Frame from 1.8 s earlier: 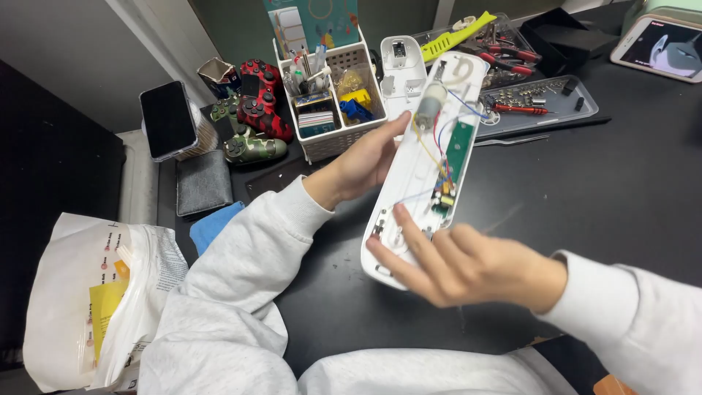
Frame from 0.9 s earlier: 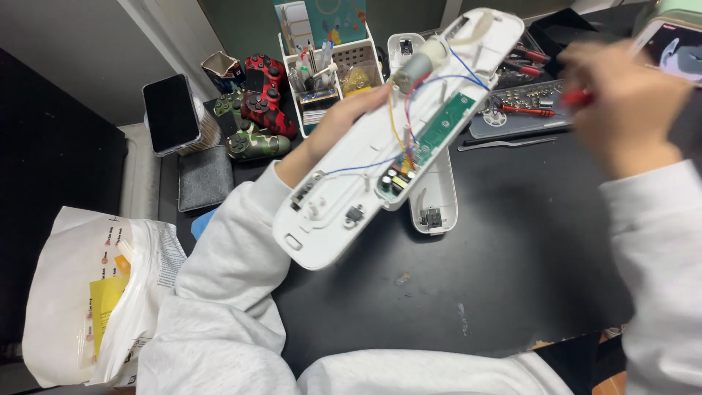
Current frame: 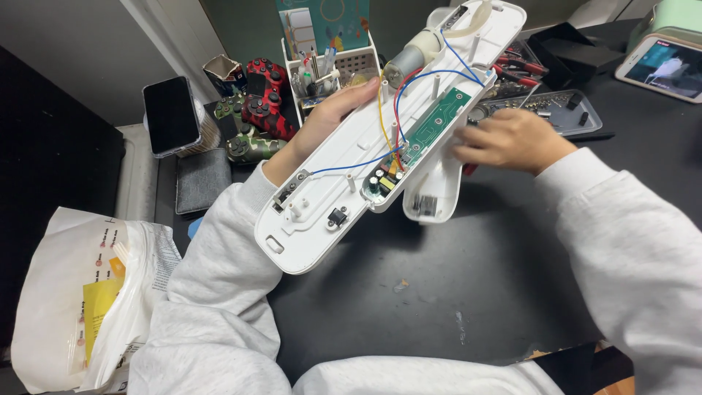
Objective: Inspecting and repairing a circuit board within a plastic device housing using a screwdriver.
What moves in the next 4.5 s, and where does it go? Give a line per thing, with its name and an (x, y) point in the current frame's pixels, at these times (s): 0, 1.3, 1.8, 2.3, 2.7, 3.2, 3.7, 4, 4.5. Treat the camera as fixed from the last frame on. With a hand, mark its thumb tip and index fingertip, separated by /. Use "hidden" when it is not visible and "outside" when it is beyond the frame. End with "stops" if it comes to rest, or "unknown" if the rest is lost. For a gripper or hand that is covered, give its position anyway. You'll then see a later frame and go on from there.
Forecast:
white device housing with circuit board and motor: (392, 136) (403, 144) (421, 161) (422, 210) (426, 217) (436, 210) (435, 212) (438, 212) (444, 211)
long white plastic cover shell: (441, 165) (554, 32) (553, 33) (549, 42) stops
red-handled screwdriver: (488, 145) (551, 68) (552, 72) (548, 83) (531, 107) (533, 98) (448, 180) (423, 192) (421, 200)
left hand: (378, 81)/(399, 102) (391, 93)/(408, 109) (412, 120)/(434, 118) (414, 190)/(439, 185) (421, 199)/(446, 192) (416, 197)/(437, 181) (421, 195)/(435, 185) (405, 202)/(417, 200) (377, 209)/(377, 211)
right hand: (468, 132)/(465, 148) (550, 68)/(545, 58) (567, 64)/(549, 29) (543, 87)/(540, 77) (517, 84)/(514, 79) (506, 80)/(522, 63) (456, 175)/(445, 159) (430, 194)/(424, 172) (423, 200)/(418, 183)

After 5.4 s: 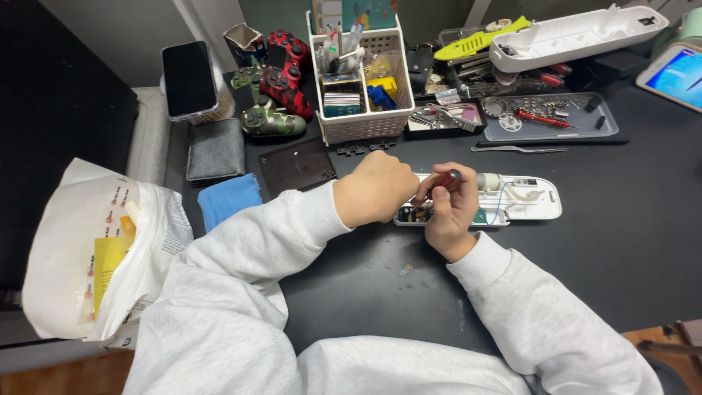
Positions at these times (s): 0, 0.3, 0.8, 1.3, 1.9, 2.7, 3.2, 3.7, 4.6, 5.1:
left hand: (390, 202)/(390, 197) (393, 201)/(392, 197) (390, 203)/(390, 199) (392, 213)/(391, 202) (390, 211)/(390, 203) (390, 210)/(390, 202) (389, 208)/(388, 202) (394, 204)/(382, 194) (392, 185)/(384, 185) (385, 183)/(383, 182)

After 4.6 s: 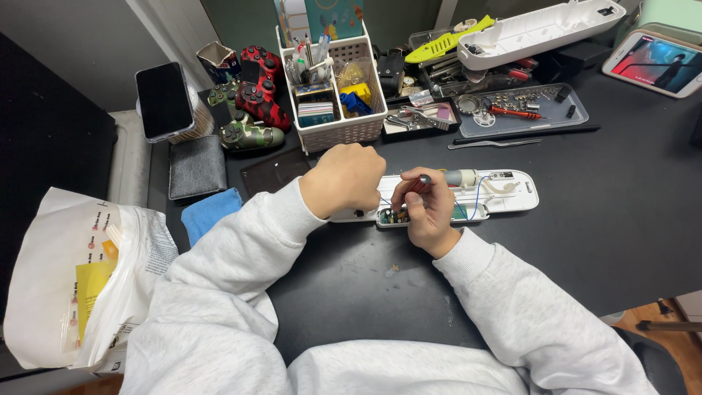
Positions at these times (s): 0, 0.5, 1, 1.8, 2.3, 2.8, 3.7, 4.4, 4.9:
red-handled screwdriver: (414, 189) (413, 188) (413, 188) (413, 188) (413, 189) (412, 189) (434, 189) (431, 181) (420, 203)
left hand: (370, 188)/(362, 188) (363, 186)/(361, 186) (364, 188)/(363, 186) (360, 183)/(364, 182) (356, 172)/(358, 176) (355, 172)/(357, 175) (376, 185)/(372, 182) (404, 163)/(400, 168) (374, 203)/(378, 198)
right hand: (410, 192)/(404, 176) (410, 192)/(404, 176) (410, 192)/(404, 176) (410, 193)/(403, 177) (408, 193)/(401, 178) (408, 193)/(401, 179) (428, 192)/(424, 176) (406, 168)/(412, 163) (395, 190)/(401, 191)

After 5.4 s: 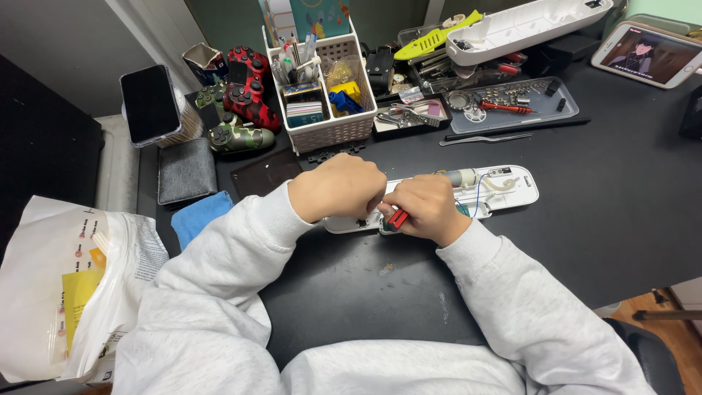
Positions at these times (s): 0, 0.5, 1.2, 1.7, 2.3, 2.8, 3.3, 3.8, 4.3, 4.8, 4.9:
red-handled screwdriver: (401, 215) (399, 216) (381, 242) (381, 245) (382, 246) (384, 244) (388, 245) stops
right hand: (379, 202)/(386, 204) (377, 204)/(376, 201) (364, 230)/(366, 231) (364, 234)/(368, 234) (362, 237)/(369, 235) (363, 237)/(369, 233) (368, 238)/(377, 235) stops

